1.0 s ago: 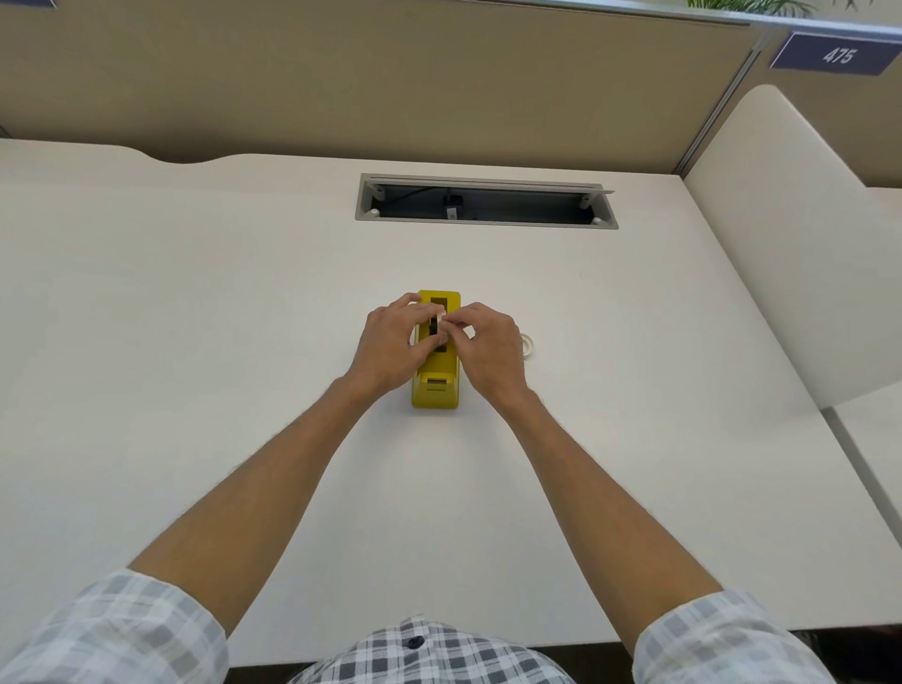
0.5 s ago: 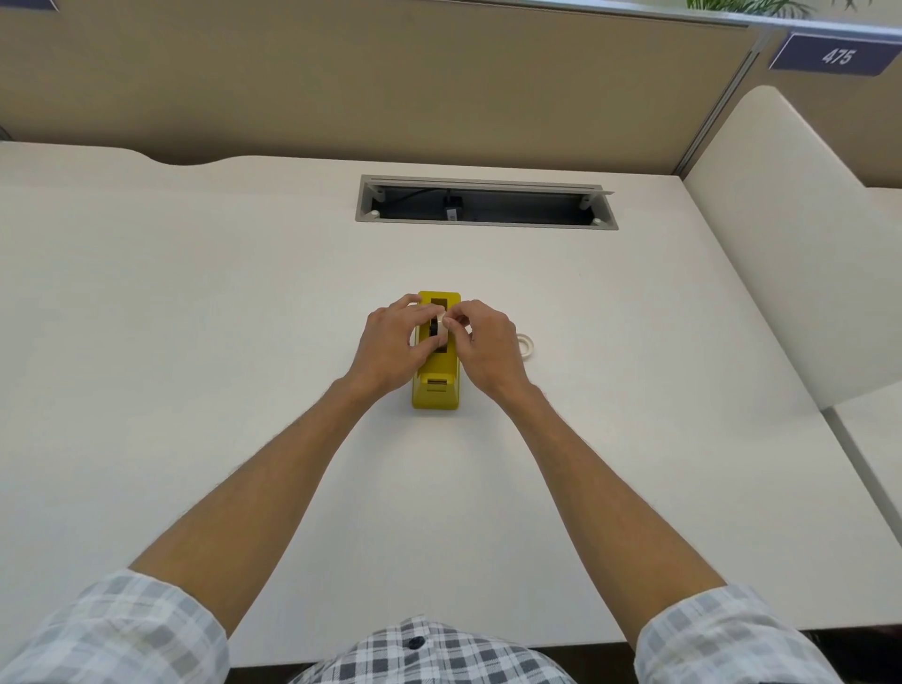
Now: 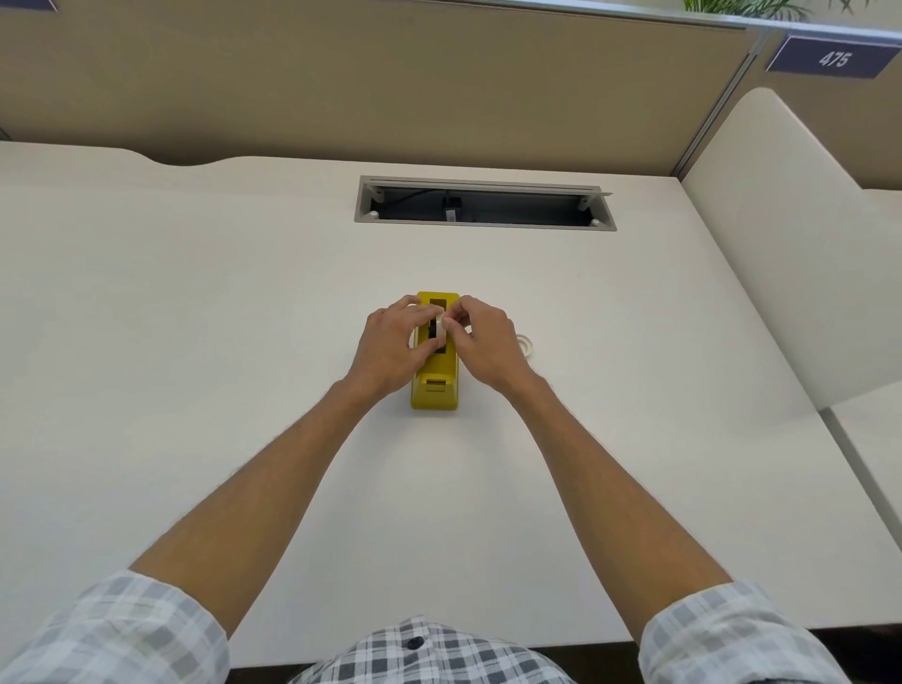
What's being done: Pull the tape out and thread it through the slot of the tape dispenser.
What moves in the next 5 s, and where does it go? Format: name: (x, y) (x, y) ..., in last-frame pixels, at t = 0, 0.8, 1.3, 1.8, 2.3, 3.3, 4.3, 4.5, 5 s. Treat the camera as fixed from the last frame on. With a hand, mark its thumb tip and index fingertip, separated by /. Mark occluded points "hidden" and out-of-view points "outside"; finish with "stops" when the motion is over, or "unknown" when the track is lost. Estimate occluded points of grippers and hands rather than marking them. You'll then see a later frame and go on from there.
left hand: (444, 334)/(446, 315) (444, 340)/(449, 315) (443, 341)/(440, 301) (442, 345)/(442, 309) (443, 346)/(445, 310) (443, 341)/(443, 308) (438, 349)/(433, 300) stops
right hand: (447, 320)/(446, 324) (454, 332)/(447, 328) (458, 327)/(454, 325) (457, 323)/(456, 323) (457, 320)/(457, 321) (451, 325)/(443, 321) (443, 347)/(445, 354) (445, 350)/(447, 356) (443, 355)/(446, 359)

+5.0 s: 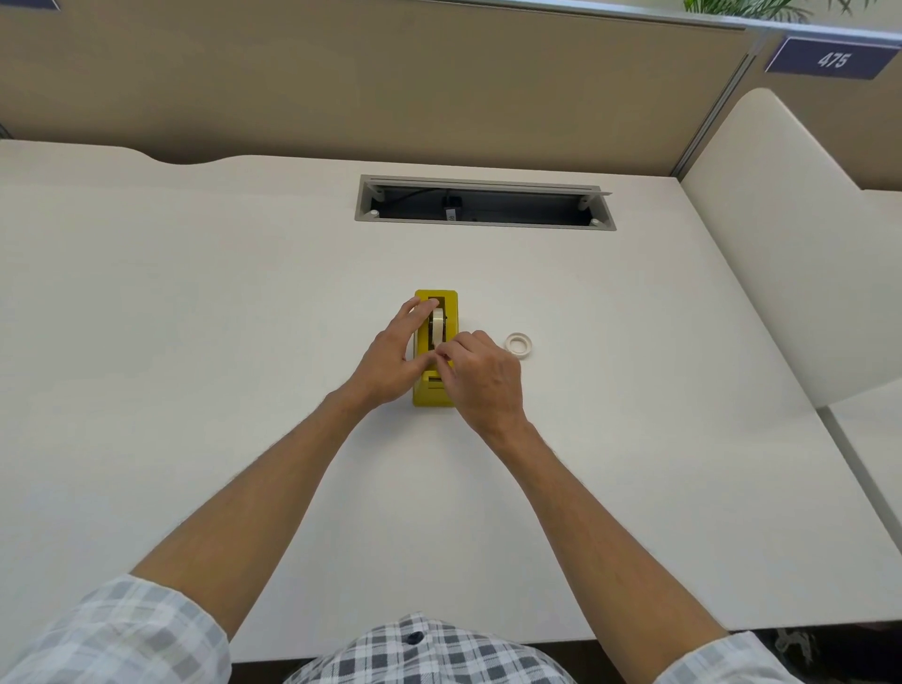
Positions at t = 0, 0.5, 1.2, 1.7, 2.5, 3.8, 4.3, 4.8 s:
left hand: (439, 349)/(434, 299) (439, 350)/(430, 299) (438, 351)/(426, 305) (432, 352)/(420, 308) (426, 354)/(422, 308) (417, 367)/(422, 345) (429, 390)/(425, 372) (433, 390)/(428, 373)
right hand: (442, 353)/(445, 357) (444, 359)/(447, 361) (446, 366)/(449, 373) (447, 375)/(449, 382) (446, 384)/(448, 394) (444, 391)/(447, 402) (442, 401)/(443, 399) (443, 387)/(455, 360)

